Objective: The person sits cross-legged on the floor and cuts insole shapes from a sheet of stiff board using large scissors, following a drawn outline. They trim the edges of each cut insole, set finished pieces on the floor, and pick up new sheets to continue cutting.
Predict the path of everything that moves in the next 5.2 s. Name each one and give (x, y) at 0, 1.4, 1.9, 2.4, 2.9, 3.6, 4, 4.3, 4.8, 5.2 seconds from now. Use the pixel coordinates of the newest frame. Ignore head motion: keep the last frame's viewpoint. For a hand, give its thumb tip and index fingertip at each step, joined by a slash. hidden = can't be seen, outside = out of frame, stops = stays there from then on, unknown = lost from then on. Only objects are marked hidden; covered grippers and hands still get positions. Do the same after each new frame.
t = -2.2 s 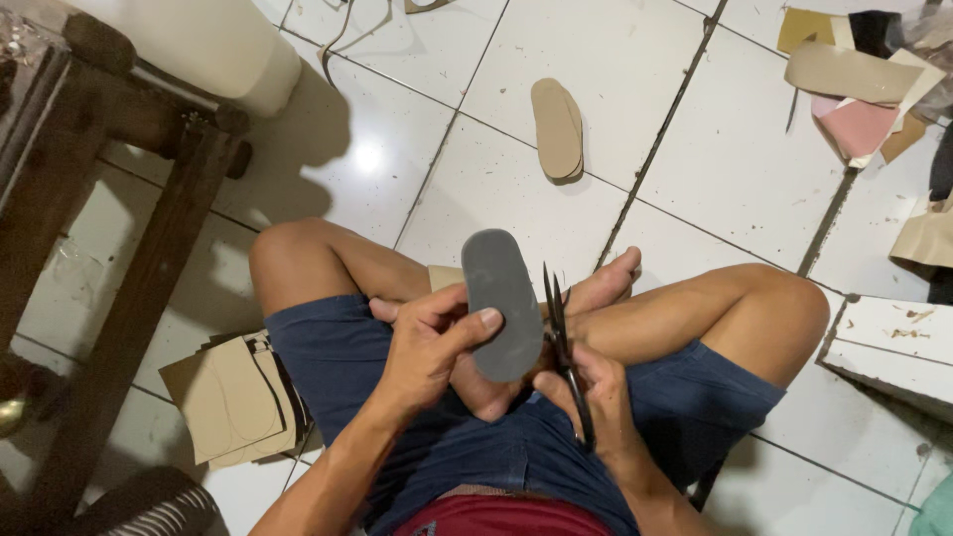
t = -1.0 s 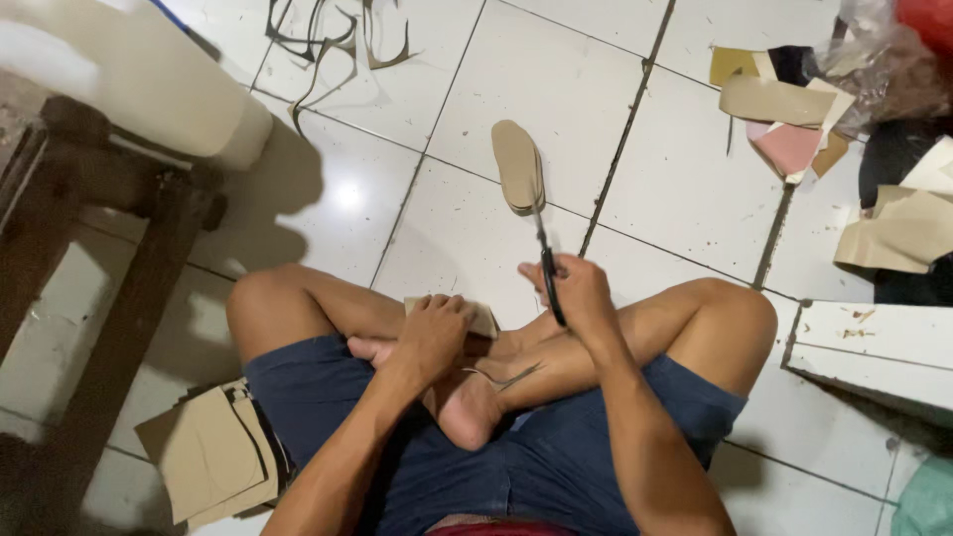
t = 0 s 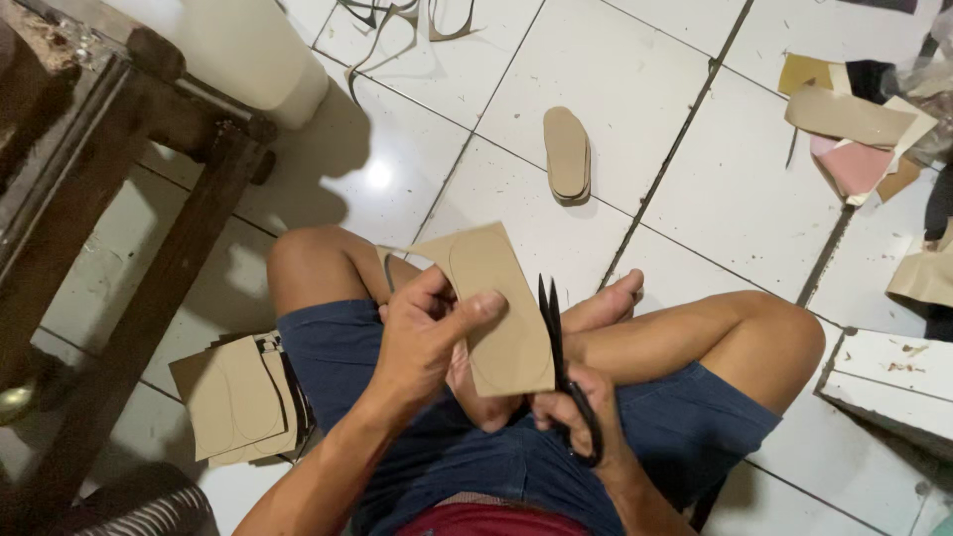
large black scissors: (558, 357) (554, 381) (544, 374) (532, 379) (545, 356) (549, 361) (543, 363) (542, 366) (529, 381) (534, 377)
tan insole board with gray back: (496, 310) (502, 393) (475, 399) (439, 385) (446, 342) (451, 326) (452, 307) (456, 302) (451, 292) (472, 305)
thin board offcut strip: hidden hidden hidden hidden hidden (541, 219) (573, 243) (590, 268) (592, 309) (611, 306)
left hand: (490, 298)/(498, 283) (512, 350)/(478, 389) (505, 352)/(469, 377) (483, 352)/(457, 358) (497, 335)/(496, 320) (499, 330)/(502, 359) (497, 329)/(491, 353) (498, 331)/(490, 348) (480, 320)/(482, 321) (479, 312)/(486, 324)
right hand: (540, 391)/(534, 388) (534, 403)/(526, 372) (528, 410)/(521, 379) (522, 420)/(520, 401) (533, 391)/(519, 360) (546, 405)/(522, 370) (545, 411)/(525, 385) (548, 416)/(524, 384) (527, 435)/(518, 409) (530, 422)/(521, 390)

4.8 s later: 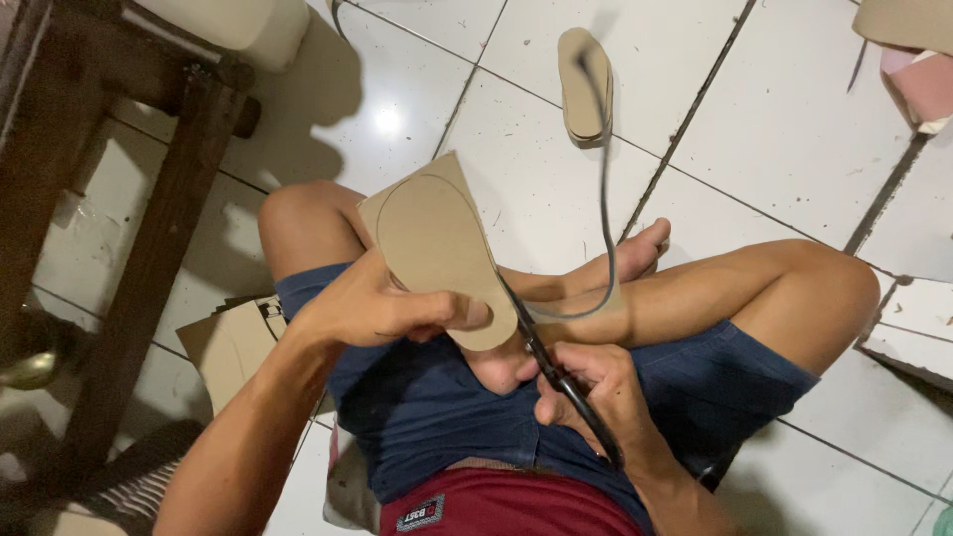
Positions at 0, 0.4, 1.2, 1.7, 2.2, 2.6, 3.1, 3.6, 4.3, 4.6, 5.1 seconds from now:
large black scissors: (539, 350) (545, 346) (567, 365) (573, 357) (563, 356) (561, 352) (549, 343) (552, 325) (553, 344) (553, 344) (539, 344)
tan insole board with gray back: (445, 261) (471, 273) (501, 318) (522, 354) (518, 373) (505, 385) (469, 382) (452, 320) (443, 315) (444, 318) (433, 309)
thin board offcut strip: (610, 275) (632, 271) (612, 257) (580, 251) (591, 250) (586, 249) (554, 255) (574, 263) (535, 236) (523, 259) (521, 214)
left hand: (479, 291)/(484, 290) (479, 281)/(489, 292) (491, 300)/(514, 306) (504, 317)/(526, 318) (509, 332)/(529, 342) (507, 340)/(528, 335) (490, 341)/(508, 347) (492, 305)/(504, 289) (484, 311)/(505, 315) (487, 314)/(501, 320) (478, 321)/(490, 330)
right hand: (536, 410)/(528, 378) (539, 398)/(531, 358) (537, 385)/(537, 373) (545, 378)/(537, 361) (549, 376)/(539, 355) (538, 384)/(528, 352) (533, 392)/(540, 379) (537, 383)/(532, 349) (549, 400)/(531, 366) (555, 403)/(531, 363) (537, 409)/(527, 374)

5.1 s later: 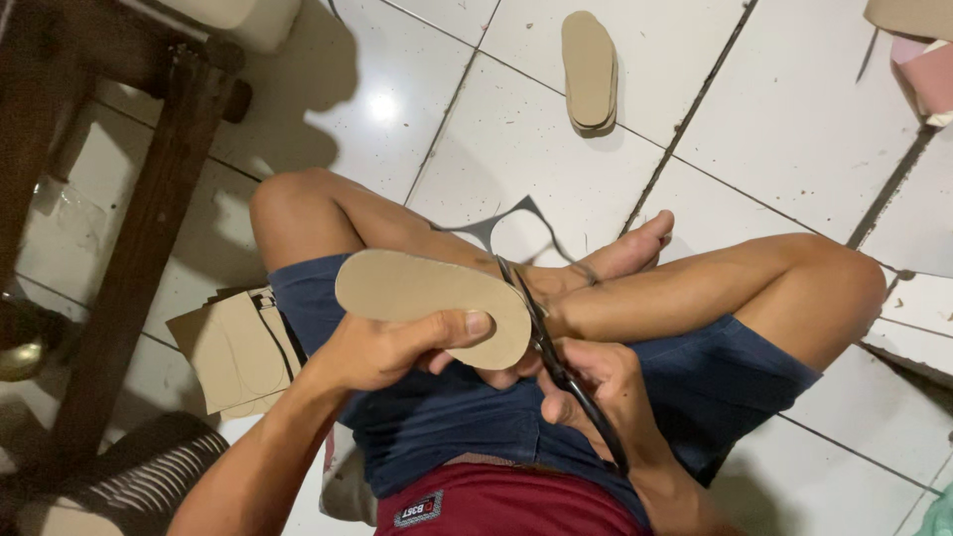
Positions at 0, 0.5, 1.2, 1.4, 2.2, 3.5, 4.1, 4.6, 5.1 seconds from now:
large black scissors: (542, 339) (540, 351) (586, 286) (579, 286) (584, 298) (595, 202) (619, 228) (515, 256) (427, 297)
tan insole board with gray back: (435, 305) (437, 309) (554, 320) (538, 282) (529, 291) (586, 70) stops
thin board offcut strip: (524, 205) (507, 205) (490, 161) (490, 161) (490, 161) (490, 161) outside outside outside
left hand: (481, 317)/(493, 326) (471, 330)/(479, 335) (532, 309)/(539, 267) (523, 305)/(534, 281) (513, 298)/(524, 263) (524, 227)/(529, 191) outside (263, 283)/(216, 252) (230, 387)/(184, 390)
right hand: (541, 407)/(529, 370) (536, 423)/(540, 389) (572, 324)/(552, 324) (579, 301)/(544, 318) (570, 322)/(560, 319) (563, 194)/(571, 211) (589, 232)/(593, 223) (507, 279)/(507, 294) (429, 323)/(430, 334)

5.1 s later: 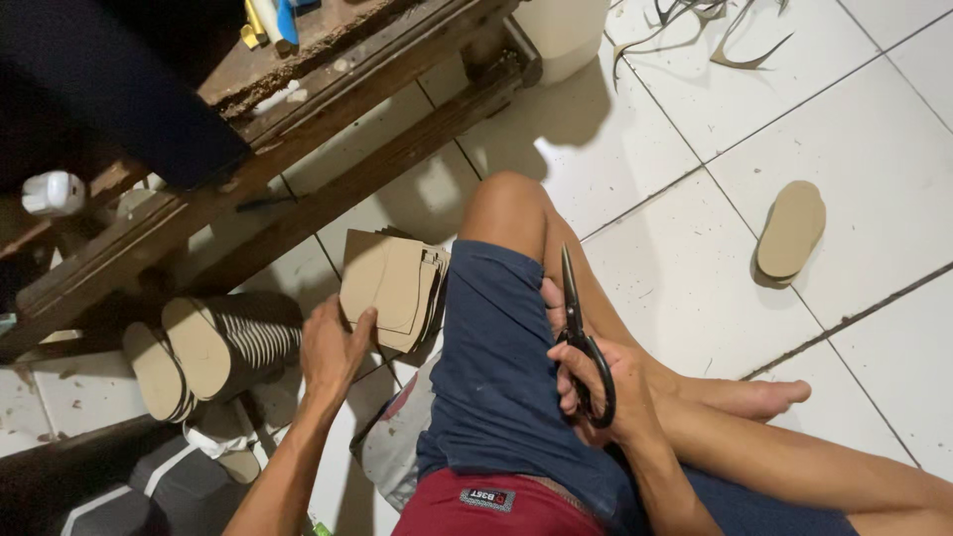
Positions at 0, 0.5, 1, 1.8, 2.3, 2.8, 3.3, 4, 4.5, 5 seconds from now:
large black scissors: (575, 328) (622, 378) (681, 408) (655, 417) (668, 425) (674, 419) (680, 419) (667, 423) (678, 423) (676, 422)
tan board with drawn insole outlines: (383, 283) (524, 211) (659, 278) (633, 308) (642, 339) (644, 356) (654, 374) (635, 395) (626, 414) (605, 413)
tan board remnant with curved cutout: hidden hidden hidden (749, 298) (757, 330) (755, 337) (773, 351) (759, 381) (759, 398) (745, 411)
left hand: (375, 302)/(340, 283) (536, 276)/(545, 274) (673, 324)/(655, 355) (663, 334)/(655, 358) (670, 360)/(665, 383) (673, 339)/(666, 351) (685, 349)/(687, 361) (671, 348)/(653, 377) (679, 365)/(667, 384) (673, 376)/(643, 392)
right hand: (566, 348)/(556, 358) (634, 408)/(600, 396) (680, 447)/(647, 378) (624, 437)/(633, 430) (627, 437)/(639, 431) (648, 449)/(647, 435) (641, 441)/(650, 411) (643, 439)/(641, 423) (651, 443)/(648, 423) (645, 449)/(648, 440)

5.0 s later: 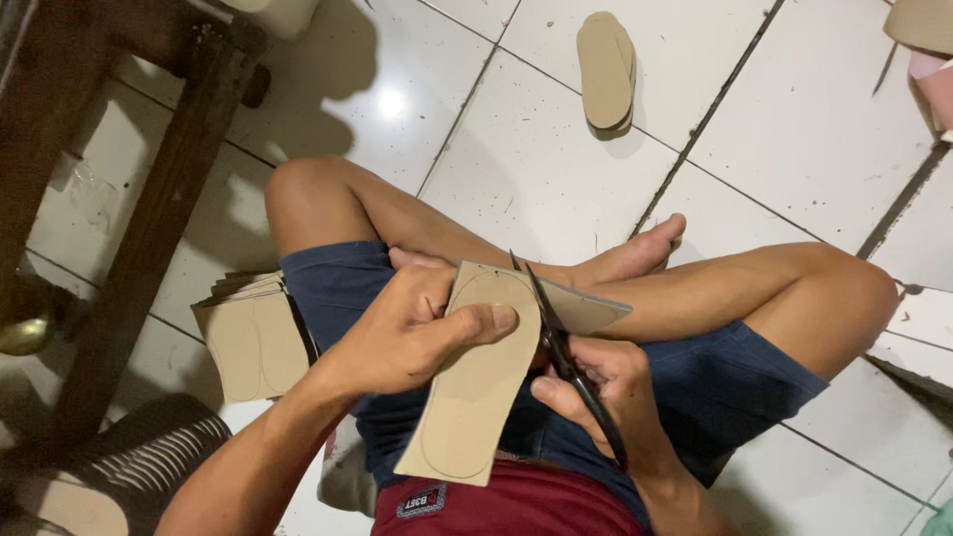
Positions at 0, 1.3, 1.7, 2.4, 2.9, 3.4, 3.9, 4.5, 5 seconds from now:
large black scissors: (554, 337) (568, 328) (565, 330) (557, 337) (558, 342) (552, 353) (558, 363) (575, 361) (574, 345)
tan board with drawn insole outlines: (476, 372) (458, 325) (450, 313) (446, 290) (458, 276) (475, 292) (493, 308) (522, 339) (545, 371)
tan board remnant with curved cutout: (584, 310) (481, 246) (502, 235) (518, 236) (565, 228) (554, 253) (563, 274) (572, 269) (551, 252)
left hand: (502, 313)/(487, 342) (505, 312)/(531, 305) (499, 307)/(516, 319) (494, 307)/(505, 305) (463, 279)/(472, 295) (482, 282)/(485, 309) (499, 302)/(511, 308) (521, 320)/(536, 315) (524, 321)/(545, 302)
right hand: (535, 381)/(538, 367) (564, 392)/(540, 342) (565, 396)/(538, 349) (567, 407)/(537, 358) (553, 411)/(533, 350) (551, 416)/(535, 377) (524, 390)/(531, 362) (543, 386)/(553, 378) (546, 375)/(547, 366)

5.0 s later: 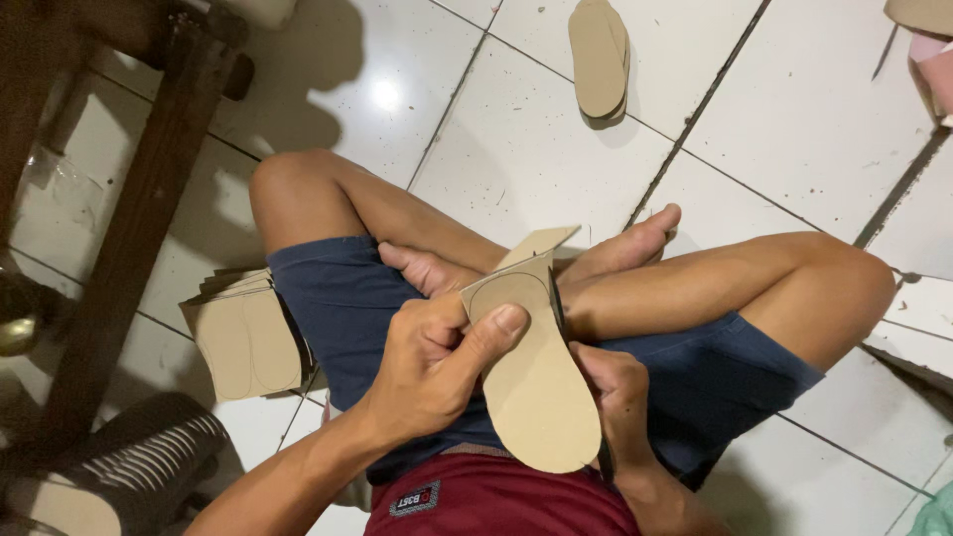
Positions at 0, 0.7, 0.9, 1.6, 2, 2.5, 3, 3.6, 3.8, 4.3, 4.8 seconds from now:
large black scissors: (566, 339) (560, 351) (555, 345) (555, 312) (559, 325) (557, 329) (553, 330) (542, 338) (539, 343) (610, 329) (629, 321)
tan board with drawn insole outlines: (533, 369) (507, 399) (494, 405) (455, 328) (455, 332) (443, 315) (438, 303) (434, 288) (435, 284) (521, 315) (556, 281)
tan board remnant with curved cutout: (539, 247) (531, 268) (524, 271) (518, 232) (516, 227) (511, 229) (514, 230) (509, 237) (507, 242) (487, 237) (487, 237)
left hand: (511, 318)/(534, 298) (512, 331)/(534, 337) (512, 336)/(514, 354) (517, 312)/(532, 282) (499, 306)/(521, 310) (494, 305)/(515, 318) (490, 312)/(495, 314) (486, 319)/(473, 334) (487, 315)/(480, 321) (502, 297)/(525, 247) (538, 314)/(554, 294)
right hand: (538, 371)/(539, 362) (538, 384)/(528, 344) (536, 392)/(526, 348) (535, 382)/(538, 357) (550, 386)/(530, 336) (554, 392)/(527, 343) (561, 403)/(526, 338) (552, 418)/(538, 376) (551, 417)/(535, 377) (556, 377)/(571, 361) (582, 345)/(579, 332)

